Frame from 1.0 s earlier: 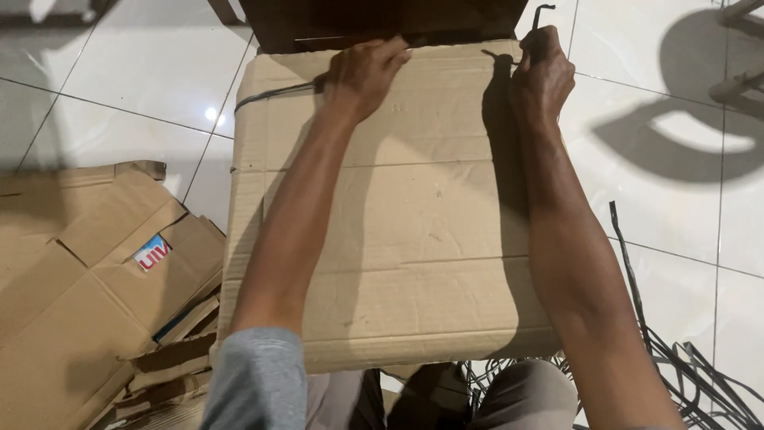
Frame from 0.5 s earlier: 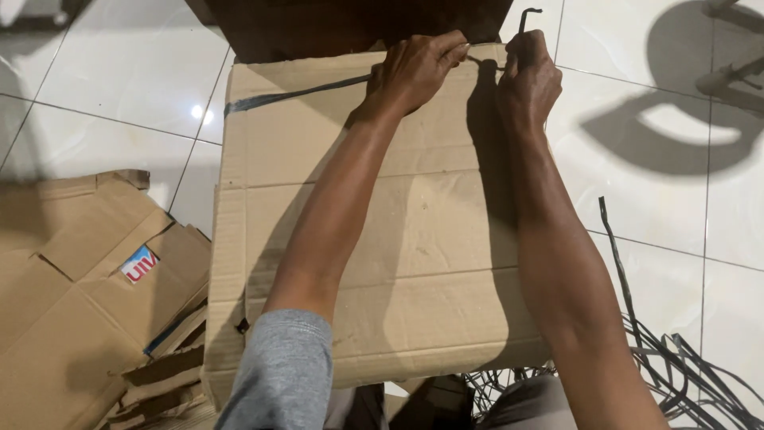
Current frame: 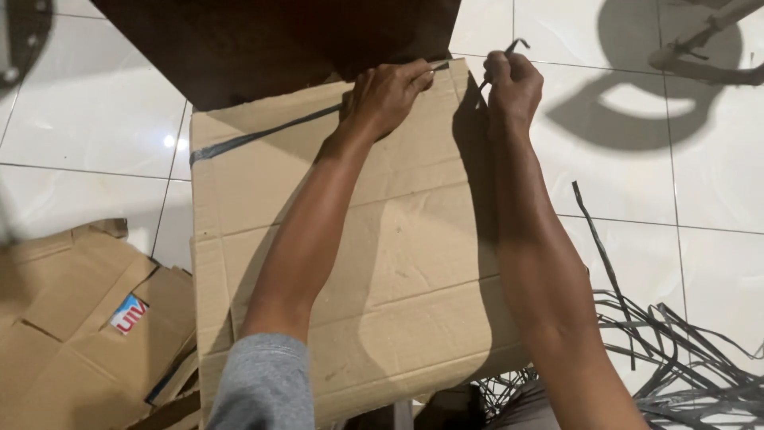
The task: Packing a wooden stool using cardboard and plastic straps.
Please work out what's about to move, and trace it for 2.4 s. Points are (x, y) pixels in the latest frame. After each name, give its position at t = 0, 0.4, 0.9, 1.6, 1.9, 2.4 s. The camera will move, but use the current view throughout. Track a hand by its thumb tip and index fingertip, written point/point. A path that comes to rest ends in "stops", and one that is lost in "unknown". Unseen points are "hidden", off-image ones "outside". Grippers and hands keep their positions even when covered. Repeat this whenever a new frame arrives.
black plastic strap: (334, 109) (373, 113) (387, 111) (375, 121) (365, 124) (376, 119)
wooden stool wrapped in cardboard: (352, 215) (347, 215) (344, 212) (343, 217) (342, 219) (332, 215)
left hand: (430, 75)/(427, 78) (472, 78)/(470, 88) (467, 78)/(465, 95) (459, 92)/(472, 72) (449, 85)/(451, 85) (462, 83)/(461, 88)
right hand: (497, 60)/(492, 59) (496, 82)/(494, 81) (487, 88)/(481, 102) (481, 96)/(478, 89) (487, 89)/(488, 84) (478, 94)/(483, 89)

